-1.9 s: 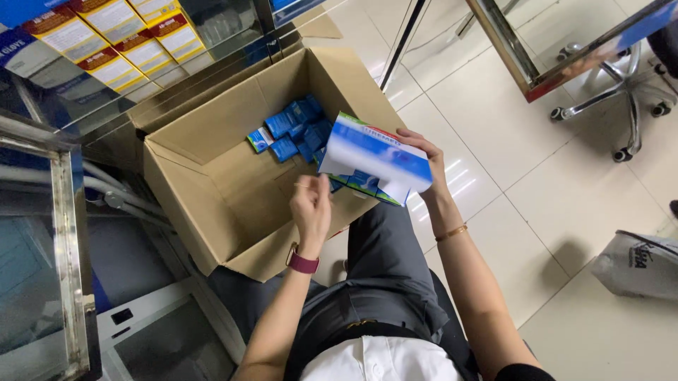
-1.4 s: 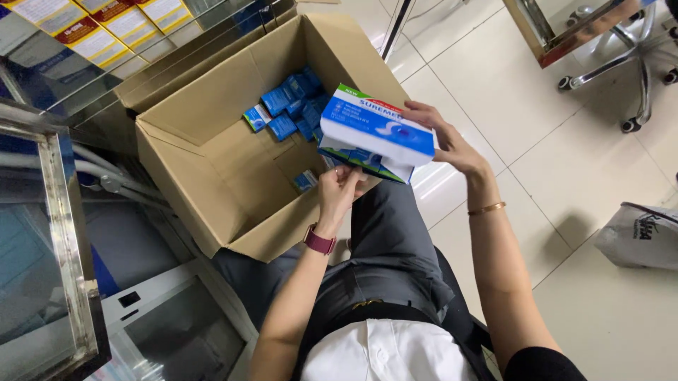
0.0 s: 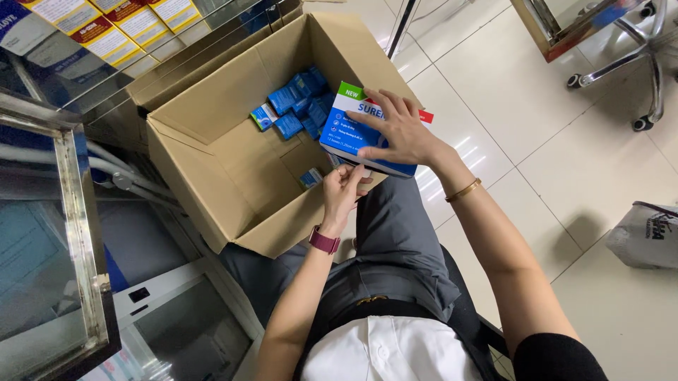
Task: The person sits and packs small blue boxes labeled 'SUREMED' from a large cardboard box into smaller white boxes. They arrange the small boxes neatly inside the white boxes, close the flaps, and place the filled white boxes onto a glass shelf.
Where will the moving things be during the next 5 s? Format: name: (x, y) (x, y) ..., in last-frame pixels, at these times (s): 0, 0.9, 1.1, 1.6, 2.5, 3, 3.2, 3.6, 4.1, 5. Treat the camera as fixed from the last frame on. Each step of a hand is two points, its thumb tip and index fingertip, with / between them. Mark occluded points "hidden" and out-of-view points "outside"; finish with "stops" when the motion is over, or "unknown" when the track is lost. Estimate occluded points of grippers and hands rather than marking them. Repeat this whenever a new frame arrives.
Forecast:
blue SUREMED display box: (373, 131) (377, 129) (377, 129) (377, 129) (375, 132) (376, 140) (366, 158) (310, 134) (291, 150) (289, 153)
left hand: (360, 168)/(363, 175) (363, 161)/(358, 166) (364, 162)/(357, 164) (369, 169)/(358, 164) (357, 159)/(345, 147) (327, 160)/(312, 147) (331, 163)/(318, 144) (275, 157)/(267, 140) (260, 172)/(250, 161) (263, 173)/(249, 166)
right hand: (357, 168)/(348, 116) (361, 140)/(348, 117) (361, 140)/(348, 117) (361, 139)/(348, 117) (363, 179)/(350, 118) (375, 177)/(359, 103) (378, 199)/(336, 129) (406, 30)/(418, 5) outside outside

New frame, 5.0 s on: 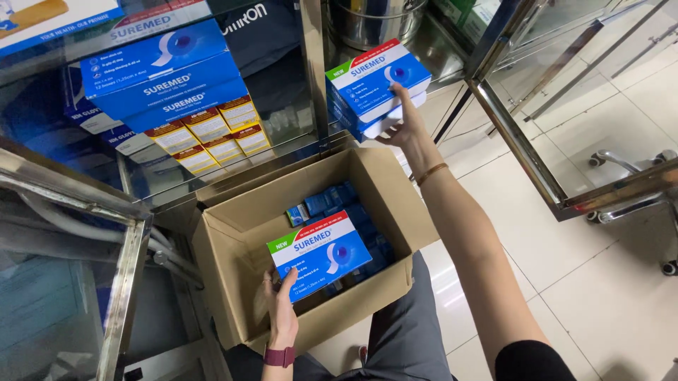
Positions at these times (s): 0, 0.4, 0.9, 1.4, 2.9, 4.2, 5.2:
blue SUREMED display box: (319, 256) (340, 226) (379, 118) (379, 99) (374, 106) hidden hidden
blue SUREMED display box: (378, 80) (469, 141) (511, 245) (495, 248) (386, 239) (291, 264) (291, 264)
blue SUREMED display box: (376, 115) (432, 168) (480, 245) (471, 239) (434, 273) (420, 273) (417, 272)
left hand: (292, 271)/(280, 260) (309, 244)/(315, 233) (357, 123)/(358, 123) (383, 135)/(384, 109) (352, 247)/(339, 223) (372, 297)/(371, 243) (349, 263)/(347, 221)
right hand: (398, 85)/(395, 100) (483, 149)/(454, 137) (516, 259)/(493, 240) (502, 264)/(480, 247) (439, 263)/(431, 256) (452, 276)/(455, 260) (434, 244)/(431, 222)

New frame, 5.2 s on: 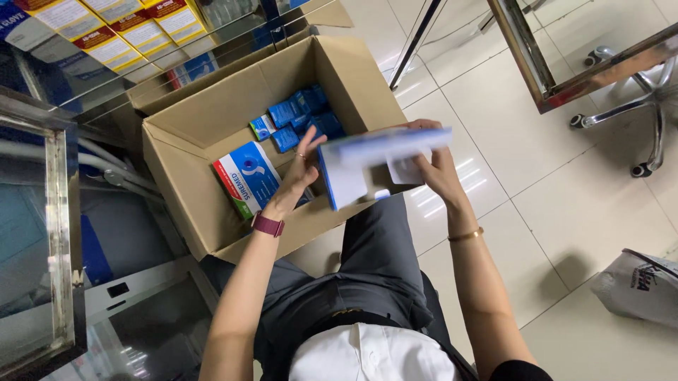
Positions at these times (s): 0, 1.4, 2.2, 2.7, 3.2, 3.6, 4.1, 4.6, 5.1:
blue SUREMED display box: (379, 167) (377, 153) (377, 154) (370, 148) (374, 147) (380, 147) (399, 145) (403, 143) (398, 145)
left hand: (315, 173)/(315, 129) (350, 178)/(328, 136) (350, 180)/(328, 137) (312, 149)/(323, 148) (315, 150)/(312, 147) (320, 146)/(301, 130) (298, 117)/(300, 118) (335, 153)/(313, 138) (340, 147)/(334, 141)
right hand: (412, 153)/(410, 128) (421, 112)/(423, 101) (416, 115)/(412, 109) (394, 139)/(458, 106) (452, 158)/(462, 120) (438, 158)/(441, 144) (441, 169)/(462, 146) (438, 168)/(467, 145) (435, 172)/(464, 151)

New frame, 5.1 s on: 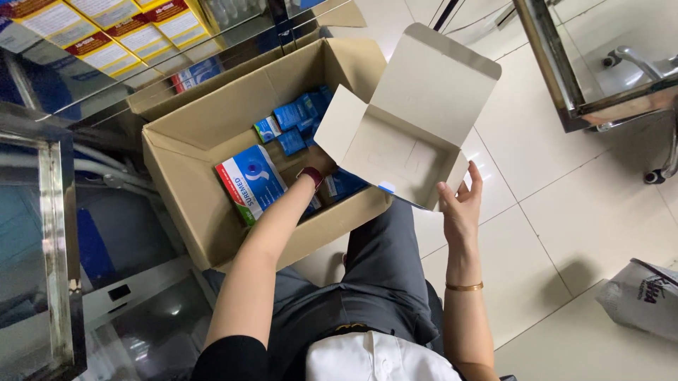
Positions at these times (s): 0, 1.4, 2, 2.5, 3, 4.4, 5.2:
small blue SUREMED box: hidden hidden hidden hidden hidden (395, 184) (410, 190)
left hand: (341, 148)/(335, 141) (416, 172)/(403, 145) (415, 177)/(423, 132) (408, 164)/(416, 126) (284, 108)/(282, 106) (396, 170)/(396, 161) (400, 170)/(396, 168)
right hand: (440, 184)/(470, 162) (430, 180)/(462, 160) (430, 183)/(459, 160) (429, 184)/(455, 159) (436, 185)/(460, 159) (424, 185)/(453, 156) (428, 182)/(456, 159)

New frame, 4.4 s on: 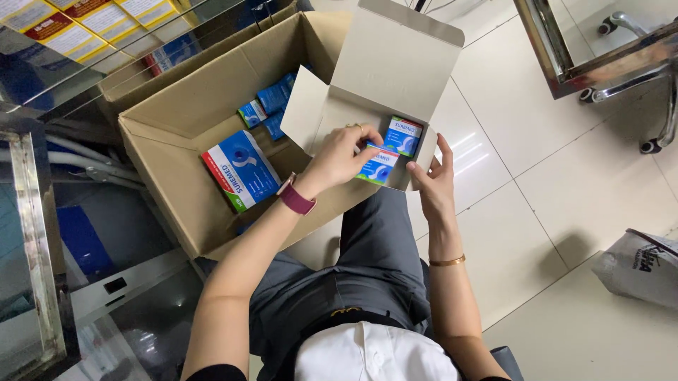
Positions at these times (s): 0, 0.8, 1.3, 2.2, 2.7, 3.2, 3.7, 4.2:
blue SUREMED display box: (373, 133) (372, 135) (385, 137) (413, 138) (408, 137) (405, 137) (381, 141) (382, 142)
small blue SUREMED box: (403, 137) (402, 138) (412, 138) (430, 143) (427, 142) (425, 143) (413, 141) (412, 143)
small blue SUREMED box: (377, 165) (393, 170) (403, 172) (421, 176) (416, 175) (412, 176) (401, 176) (399, 176)
small blue SUREMED box: (295, 186) (295, 186) (295, 186) (295, 186) (295, 186) (251, 100) (381, 132) (384, 129)
left hand: (377, 150)/(377, 141) (382, 151)/(378, 149) (370, 184)/(368, 184) (263, 109)/(260, 107) (297, 192)/(295, 174) (255, 110)/(239, 98) (373, 134)/(365, 109) (370, 148)/(369, 114)
right hand: (408, 165)/(438, 134) (413, 162)/(442, 136) (424, 164)/(448, 140) (441, 171)/(456, 146) (436, 169)/(451, 143) (432, 172)/(452, 143) (420, 170)/(445, 139) (418, 170)/(442, 141)

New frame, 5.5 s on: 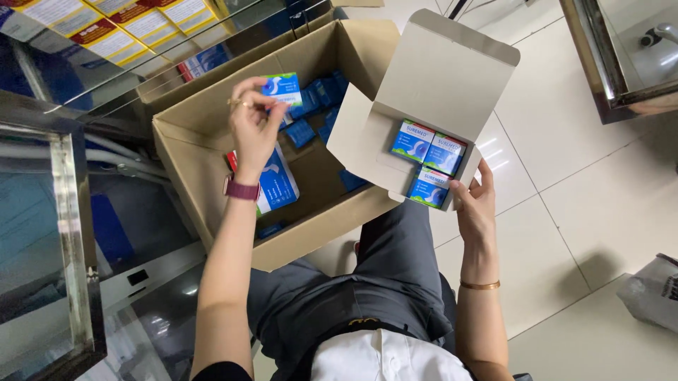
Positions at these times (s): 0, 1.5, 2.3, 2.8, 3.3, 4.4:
small blue SUREMED box: (281, 91) (394, 176) (401, 179) (404, 177) (403, 178) (406, 182)
left hand: (288, 108)/(276, 104) (404, 165)/(389, 142) (406, 166)/(392, 154) (401, 162)/(393, 148) (399, 164)/(396, 143) (351, 160)/(351, 153)

